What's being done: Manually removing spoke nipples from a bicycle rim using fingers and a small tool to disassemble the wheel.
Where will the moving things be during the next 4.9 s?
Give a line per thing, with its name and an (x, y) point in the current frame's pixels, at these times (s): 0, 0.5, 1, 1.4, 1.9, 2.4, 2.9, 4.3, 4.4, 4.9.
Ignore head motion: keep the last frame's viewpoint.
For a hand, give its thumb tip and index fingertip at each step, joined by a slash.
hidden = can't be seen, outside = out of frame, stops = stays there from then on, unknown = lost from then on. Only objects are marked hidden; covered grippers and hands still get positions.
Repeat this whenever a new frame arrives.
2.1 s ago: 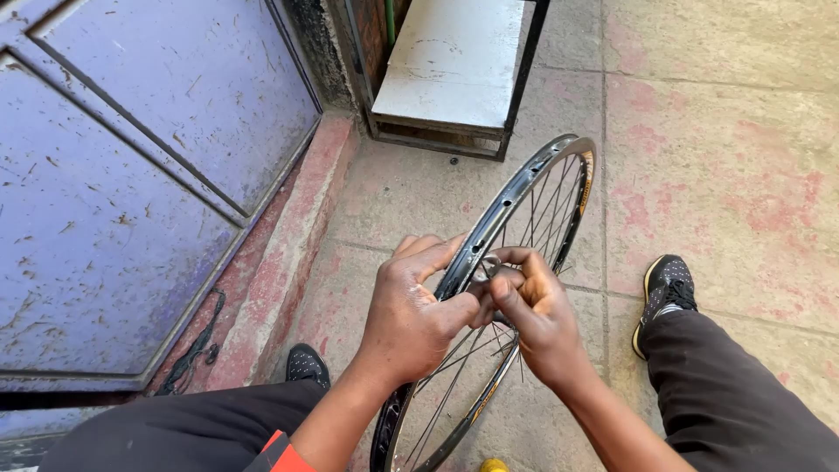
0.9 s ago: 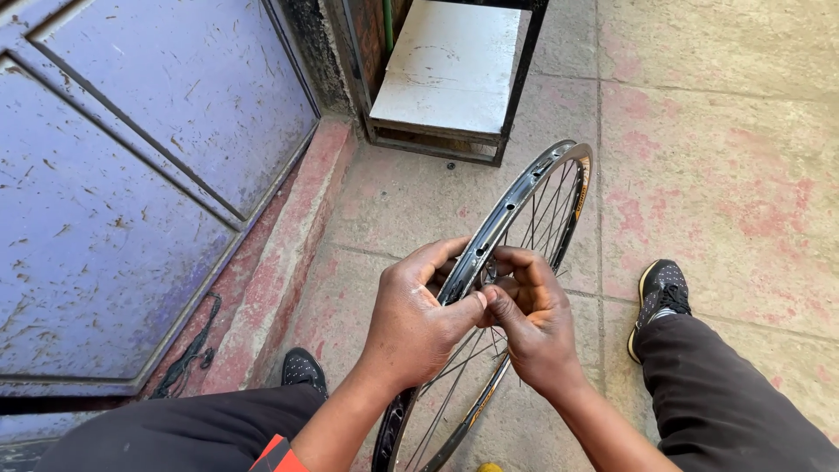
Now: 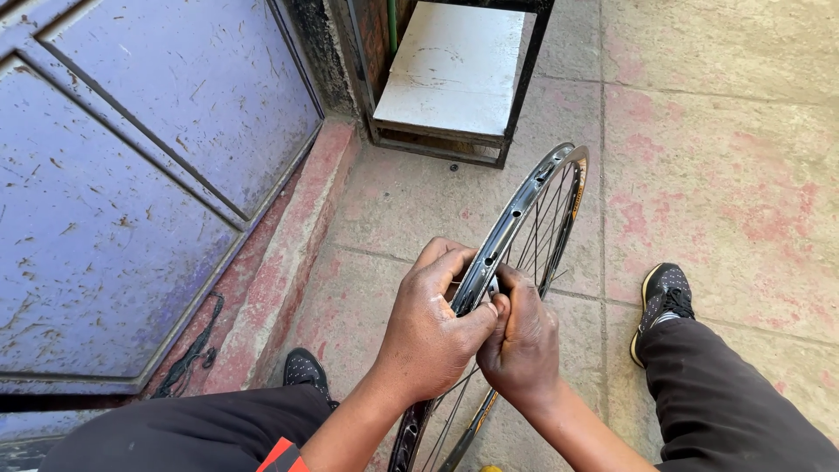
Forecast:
small round silver spoke wrench: (493, 285) (493, 288) (504, 279) (511, 282) (499, 282) (507, 284) (497, 279) stops
left hand: (492, 303)/(492, 283) (487, 313)/(494, 274) (487, 310)/(491, 273) (493, 317)/(501, 256) (500, 310)/(502, 259) (492, 313)/(499, 256) (491, 299)/(494, 252) (484, 309)/(497, 269) (482, 309)/(497, 276) (484, 309)/(491, 266)
right hand: (501, 300)/(496, 272) (498, 307)/(496, 276) (509, 295)/(499, 275) (513, 296)/(511, 320) (496, 306)/(494, 273) (513, 270)/(506, 281) (501, 291)/(494, 278) (496, 295)/(492, 269) (497, 291)/(490, 274) (490, 297)/(493, 265)

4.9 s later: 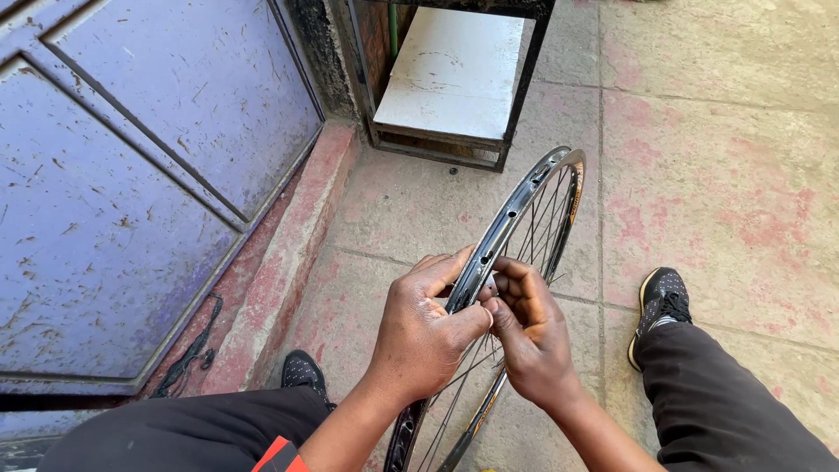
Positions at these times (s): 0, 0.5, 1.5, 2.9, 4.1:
left hand: (482, 310)/(490, 269) (498, 322)/(505, 293) (482, 314)/(500, 276) (475, 314)/(493, 282) (483, 306)/(489, 293)
right hand: (488, 299)/(492, 267) (520, 280)/(491, 290) (494, 311)/(494, 275) (512, 280)/(491, 292) (513, 293)/(503, 273)

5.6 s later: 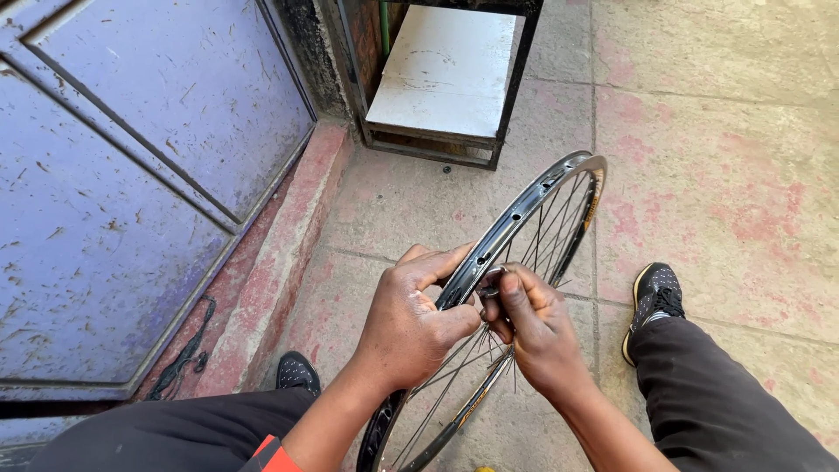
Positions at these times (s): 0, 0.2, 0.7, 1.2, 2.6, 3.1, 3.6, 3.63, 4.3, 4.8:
small round silver spoke wrench: (492, 281) (495, 282) (486, 280) (484, 290) (478, 294) (487, 288) (488, 293) (488, 290) (476, 263) (475, 266)
left hand: (470, 313)/(477, 299) (478, 308)/(486, 293) (471, 304)/(473, 291) (460, 303)/(476, 274) (473, 308)/(489, 261) (472, 304)/(481, 267) (471, 307)/(486, 269) (470, 306)/(484, 267) (454, 277)/(463, 214) (457, 284)/(463, 215)
right hand: (501, 280)/(482, 300) (496, 269)/(500, 272) (480, 310)/(481, 258) (477, 283)/(472, 306) (491, 282)/(480, 271) (503, 286)/(486, 269) (501, 281)/(472, 278) (503, 281)/(472, 275) (490, 280)/(474, 258) (490, 277)/(468, 258)

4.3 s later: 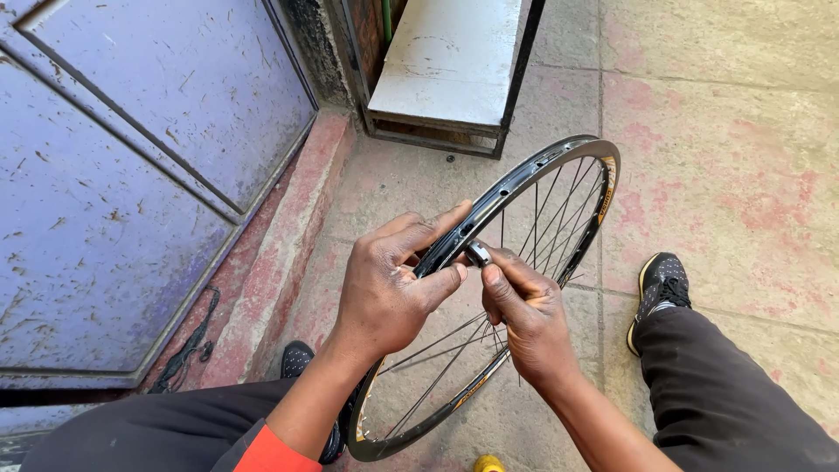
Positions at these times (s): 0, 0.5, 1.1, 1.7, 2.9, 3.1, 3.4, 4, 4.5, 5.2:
black spoked bicycle wheel: (482, 300) (490, 302) (483, 303) (479, 304) (481, 303) (479, 306) (483, 307) (484, 307) (449, 305) (482, 309)
small round silver spoke wrench: (478, 253) (478, 256) (475, 263) (478, 258) (481, 258) (485, 258) (490, 261) (486, 266) (439, 413) (539, 250)
left hand: (456, 268)/(465, 203) (460, 274)/(466, 205) (461, 284)/(475, 231) (461, 289)/(468, 227) (459, 285)/(467, 229) (462, 282)/(469, 224) (468, 285)/(481, 230) (475, 290)/(483, 226) (413, 253)/(416, 248) (450, 292)/(450, 288)
right hand: (493, 271)/(477, 249) (493, 268)/(471, 248) (470, 280)/(480, 239) (490, 247)/(477, 249) (507, 239)/(468, 267) (490, 262)/(486, 230) (506, 240)/(478, 267) (495, 270)/(480, 250) (436, 388)/(435, 420) (551, 244)/(520, 253)

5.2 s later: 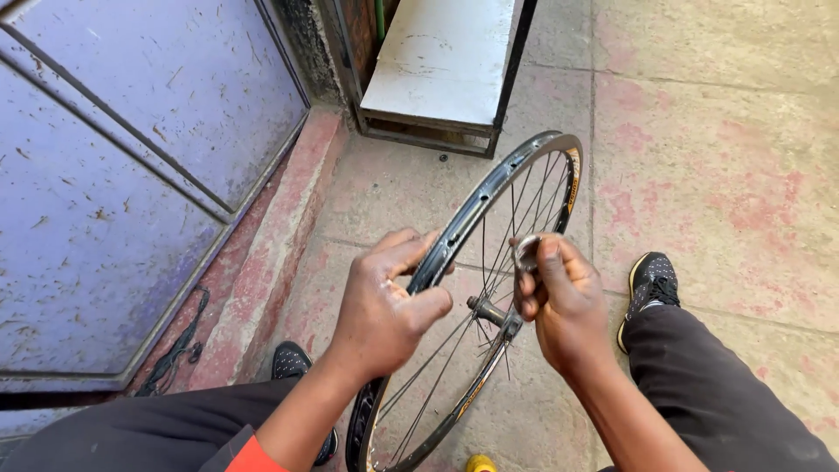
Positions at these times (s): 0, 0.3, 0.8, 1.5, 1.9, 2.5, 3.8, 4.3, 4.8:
black spoked bicycle wheel: (472, 309) (464, 306) (464, 309) (457, 313) (457, 310) (455, 309) (458, 312) stops
small round silver spoke wrench: (530, 250) (493, 255) (486, 256) (475, 264) (465, 252) (456, 248) (471, 248) (458, 255) (467, 259)
left hand: (440, 293)/(441, 289) (461, 284)/(448, 248) (446, 284)/(446, 205) (449, 284)/(473, 234) (442, 268)/(467, 219) (434, 265)/(449, 211) (456, 266)/(456, 220) (454, 269)/(453, 219) (462, 274)/(462, 230)
right hand: (541, 244)/(511, 253) (498, 249)/(489, 241) (489, 248)/(485, 245) (480, 243)/(472, 268) (478, 255)/(451, 246) (461, 257)/(444, 230) (477, 253)/(459, 250) (451, 279)/(460, 236) (455, 274)/(469, 250)

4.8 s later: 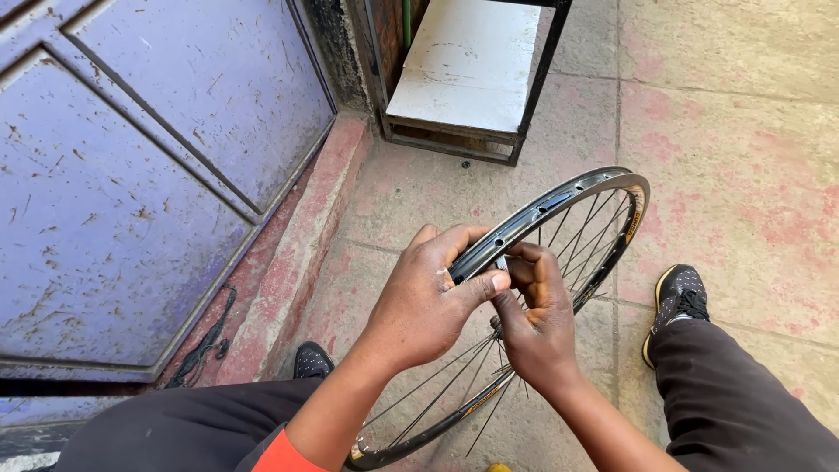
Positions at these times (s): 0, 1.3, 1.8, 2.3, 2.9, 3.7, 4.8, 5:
small round silver spoke wrench: (502, 265) (523, 264) (522, 273) (522, 261) (506, 267) (509, 272) (518, 261) (518, 259)
left hand: (501, 280)/(500, 236) (518, 288)/(509, 234) (525, 295)/(522, 263) (521, 280)/(515, 235) (508, 282)/(505, 235) (515, 285)/(516, 238) (522, 275)/(518, 238) (521, 274)/(519, 237)
right hand: (491, 280)/(504, 256) (520, 272)/(503, 280) (544, 270)/(514, 309) (524, 268)/(508, 266) (493, 287)/(517, 257) (500, 296)/(526, 259) (516, 275)/(503, 270) (516, 260)/(536, 262)

